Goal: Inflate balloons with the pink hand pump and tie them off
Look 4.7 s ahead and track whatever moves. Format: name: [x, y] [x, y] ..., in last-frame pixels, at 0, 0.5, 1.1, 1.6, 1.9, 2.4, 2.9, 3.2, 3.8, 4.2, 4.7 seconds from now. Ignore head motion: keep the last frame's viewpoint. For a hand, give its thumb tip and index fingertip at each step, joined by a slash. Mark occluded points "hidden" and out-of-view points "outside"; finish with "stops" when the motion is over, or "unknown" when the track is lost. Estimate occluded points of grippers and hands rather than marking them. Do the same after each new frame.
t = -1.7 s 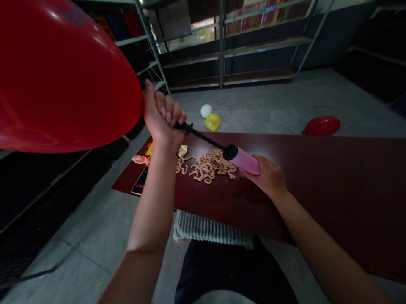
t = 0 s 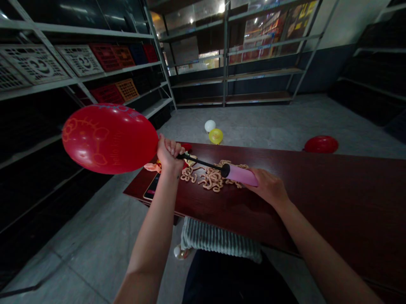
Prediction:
red Hello Kitty balloon: [110, 139] [159, 70] [215, 84] [188, 113] [166, 126] [167, 128] [168, 131] [166, 130] [167, 139] [170, 132] [171, 133]
pink hand pump: [237, 174] [261, 161] [260, 158] [252, 150] [256, 142] [261, 138] [237, 129] [238, 129] [263, 123] [265, 125] [239, 125]
left hand: [163, 131]/[168, 151] [210, 87]/[219, 115] [242, 113]/[240, 131] [215, 116]/[222, 130] [191, 117]/[200, 127] [195, 115]/[206, 126] [192, 114]/[203, 127] [191, 116]/[199, 126] [183, 117]/[195, 124] [191, 118]/[198, 126] [194, 115]/[205, 121]
right hand: [246, 180]/[248, 169] [255, 174]/[262, 166] [259, 169]/[265, 164] [260, 161]/[266, 153] [270, 150]/[273, 141] [273, 143]/[278, 136] [250, 131]/[251, 122] [253, 133]/[252, 123] [279, 122]/[283, 115] [285, 131]/[286, 110] [252, 125]/[251, 115]

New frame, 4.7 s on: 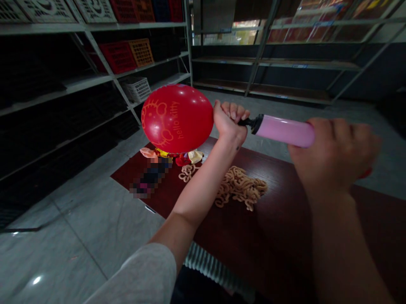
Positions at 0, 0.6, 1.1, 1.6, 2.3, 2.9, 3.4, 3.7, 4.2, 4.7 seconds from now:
red Hello Kitty balloon: [177, 118] [180, 96] [152, 102] [172, 102] [185, 92] [144, 95] [141, 100] [157, 97] [180, 94] [163, 97]
pink hand pump: [280, 130] [302, 144] [346, 140] [351, 147] [306, 148] [325, 145] [344, 143] [335, 144] [308, 150] [304, 146]
left hand: [214, 99]/[228, 112] [225, 92]/[236, 117] [203, 85]/[210, 109] [224, 93]/[228, 117] [237, 93]/[244, 120] [207, 83]/[213, 109] [200, 82]/[206, 107] [221, 84]/[226, 114] [246, 96]/[246, 122] [226, 91]/[227, 114]
right hand: [305, 136]/[307, 119] [286, 143]/[286, 131] [325, 140]/[326, 128] [324, 142]/[322, 134] [286, 144]/[290, 134] [305, 144]/[307, 132] [311, 143]/[324, 134] [305, 144]/[314, 135] [285, 144]/[294, 141] [281, 147]/[294, 138]

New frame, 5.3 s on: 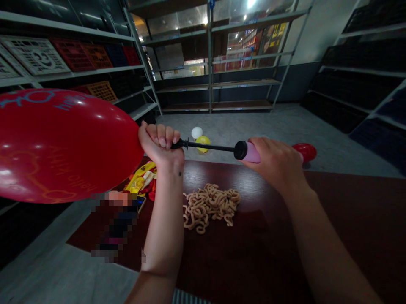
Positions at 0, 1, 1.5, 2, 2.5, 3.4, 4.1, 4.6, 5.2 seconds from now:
red Hello Kitty balloon: [65, 146] [126, 135] [117, 145] [63, 146] [66, 165] [115, 148] [103, 150] [51, 166] [122, 151]
pink hand pump: [255, 152] [242, 159] [245, 155] [254, 151] [264, 148] [240, 157] [250, 156] [248, 156] [238, 159]
left hand: [145, 122]/[154, 144] [187, 126]/[193, 146] [170, 126]/[182, 145] [145, 121]/[159, 143] [132, 121]/[149, 147] [182, 124]/[191, 147] [161, 128]/[167, 145] [139, 121]/[154, 144] [183, 126]/[193, 146]
right hand: [244, 156]/[249, 145] [228, 162]/[236, 152] [236, 162]/[238, 147] [245, 156]/[247, 141] [249, 155]/[253, 138] [228, 164]/[231, 146] [243, 162]/[245, 146] [235, 164]/[241, 147] [227, 166]/[233, 151]

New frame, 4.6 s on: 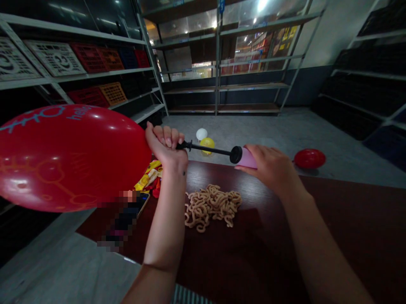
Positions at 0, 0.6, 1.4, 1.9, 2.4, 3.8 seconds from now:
red Hello Kitty balloon: [71, 158] [131, 148] [102, 147] [91, 157] [130, 151] [99, 139]
pink hand pump: [250, 158] [240, 161] [251, 158] [255, 157] [243, 162] [250, 159]
left hand: [148, 121]/[160, 143] [188, 127]/[197, 147] [150, 125]/[162, 142] [142, 119]/[157, 141] [188, 127]/[200, 150] [168, 122]/[185, 145]
right hand: [237, 166]/[244, 149] [229, 168]/[236, 153] [244, 163]/[247, 145] [243, 164]/[248, 147] [231, 168]/[237, 154] [236, 165]/[243, 149]

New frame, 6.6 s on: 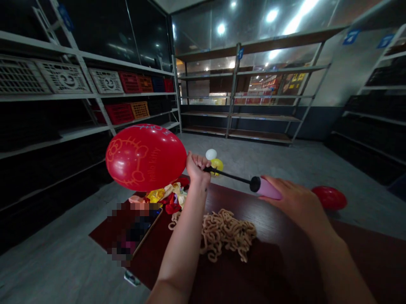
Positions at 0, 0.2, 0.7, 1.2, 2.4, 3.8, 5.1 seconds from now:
red Hello Kitty balloon: [146, 158] [143, 155] [144, 164] [159, 156] [161, 148] [139, 155] [258, 151]
pink hand pump: [269, 189] [273, 188] [271, 186] [255, 186] [261, 188] [267, 189] [277, 273]
left hand: [192, 150]/[195, 164] [186, 147]/[191, 163] [201, 146]/[211, 168] [210, 151]/[214, 168] [214, 148]/[221, 169] [197, 144]/[202, 164] [234, 182]/[237, 185]
right hand: [263, 194]/[264, 177] [264, 193]/[265, 175] [258, 191]/[262, 174] [247, 193]/[250, 175] [255, 191]/[256, 177] [258, 193]/[256, 173] [247, 241]/[241, 218]

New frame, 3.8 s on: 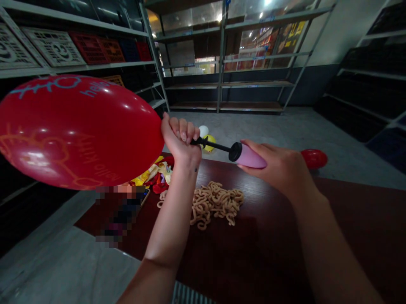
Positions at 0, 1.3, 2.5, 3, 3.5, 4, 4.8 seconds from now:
red Hello Kitty balloon: [81, 133] [245, 119] [252, 142] [254, 131] [280, 139] [269, 133] [262, 140]
pink hand pump: [252, 157] [261, 230] [276, 227] stops
left hand: [167, 113]/[176, 137] [222, 155]/[225, 157] [246, 176]/[241, 178] [250, 163]/[245, 167] [225, 191]/[222, 188] [224, 195]/[225, 194] [230, 175]/[230, 176]
right hand: [243, 162]/[241, 141] [233, 208]/[227, 189] [248, 173]/[244, 174] [248, 164]/[243, 163] [256, 168]/[251, 164] [244, 176]/[241, 173] [241, 178]/[238, 175]

